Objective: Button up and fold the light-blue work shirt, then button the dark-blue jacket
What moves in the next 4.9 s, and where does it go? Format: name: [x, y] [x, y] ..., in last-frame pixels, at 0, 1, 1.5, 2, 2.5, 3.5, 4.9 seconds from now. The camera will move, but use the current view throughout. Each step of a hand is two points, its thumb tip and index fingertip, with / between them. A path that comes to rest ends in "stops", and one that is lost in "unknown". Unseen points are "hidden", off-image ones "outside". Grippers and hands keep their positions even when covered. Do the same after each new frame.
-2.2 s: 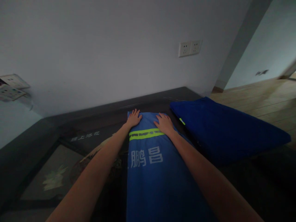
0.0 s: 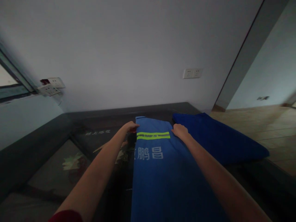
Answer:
light-blue work shirt: [164, 170] [154, 170] [153, 169] [153, 169] [158, 187] outside outside
left hand: [140, 126]/[138, 128] [131, 124]/[129, 121] [142, 129]/[142, 124] [140, 128]/[143, 125] [143, 165]/[146, 154] outside outside
right hand: [172, 130]/[173, 129] [162, 129]/[163, 125] [154, 127]/[155, 123] [153, 126]/[154, 124] [158, 153]/[155, 145] outside/[175, 203] outside

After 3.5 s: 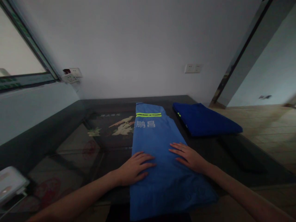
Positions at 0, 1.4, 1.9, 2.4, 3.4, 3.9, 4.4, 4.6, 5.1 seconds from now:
light-blue work shirt: [160, 155] [159, 155] [158, 147] [158, 142] [159, 151] [159, 152] [160, 155] stops
left hand: [148, 173]/[157, 164] [138, 193]/[154, 186] [141, 179]/[148, 173] [141, 163]/[143, 160] [135, 192]/[140, 193] [136, 203]/[147, 192] [133, 210]/[143, 196] [131, 209]/[143, 197] [133, 208]/[144, 202]
right hand: [176, 157]/[168, 149] [206, 188]/[186, 176] [200, 189]/[188, 170] [193, 168]/[187, 158] [202, 177]/[192, 171] [209, 181]/[198, 177] [215, 190]/[203, 180] [217, 194]/[206, 182] [205, 193]/[192, 186]

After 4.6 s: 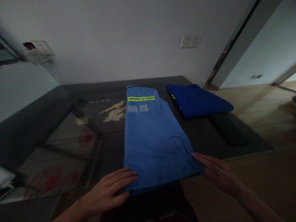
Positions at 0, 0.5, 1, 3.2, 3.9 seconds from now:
light-blue work shirt: [154, 139] [154, 139] [154, 140] [167, 154] [151, 132]
left hand: [126, 190]/[136, 178] [127, 189]/[137, 182] [128, 178]/[141, 174] [108, 138]/[124, 131] [127, 103]/[127, 102]
right hand: [205, 168]/[197, 160] [195, 167]/[184, 163] [196, 167]/[185, 167] [213, 126]/[201, 122] [155, 98]/[156, 98]

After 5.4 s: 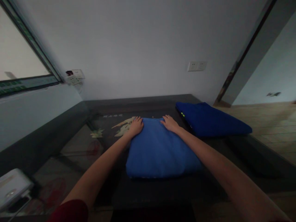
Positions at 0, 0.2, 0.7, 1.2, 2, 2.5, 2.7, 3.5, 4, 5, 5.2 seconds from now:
left hand: [142, 123]/[143, 119] [142, 125]/[142, 120] [143, 125]/[142, 120] [129, 130]/[130, 126] [129, 179]/[133, 162] [129, 179]/[133, 164] [128, 190]/[133, 166] [128, 184]/[133, 167] [126, 189]/[130, 176] [146, 173]/[151, 157] [146, 173]/[151, 157]
right hand: [162, 121]/[163, 117] [162, 124]/[163, 119] [162, 124]/[164, 119] [172, 124]/[169, 122] [132, 126]/[133, 123] stops

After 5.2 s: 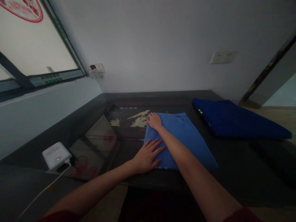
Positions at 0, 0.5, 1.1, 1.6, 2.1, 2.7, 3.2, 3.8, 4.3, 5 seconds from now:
light-blue work shirt: [177, 142] [175, 143] [175, 142] [175, 142] [175, 142] [172, 141] stops
left hand: [160, 161]/[166, 148] [162, 159]/[166, 146] [163, 147]/[164, 138] [163, 148]/[164, 137] [165, 148]/[167, 140] unknown
right hand: [148, 119]/[148, 115] [174, 122]/[170, 120] [206, 171]/[214, 169] [211, 169]/[220, 174] [215, 155]/[211, 148] [185, 156]/[183, 141] [188, 154]/[186, 140] [177, 146]/[177, 135] [184, 145]/[180, 137] [192, 153]/[187, 143]

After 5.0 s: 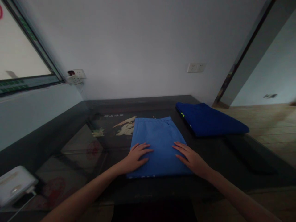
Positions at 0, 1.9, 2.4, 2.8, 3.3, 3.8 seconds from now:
light-blue work shirt: [157, 147] [153, 146] [152, 144] [151, 144] [151, 143] [155, 137]
right hand: [177, 155]/[172, 146] [178, 148]/[181, 149] [172, 140]/[175, 143] [169, 141]/[169, 142] [171, 144]/[169, 135] [175, 133]/[171, 122]

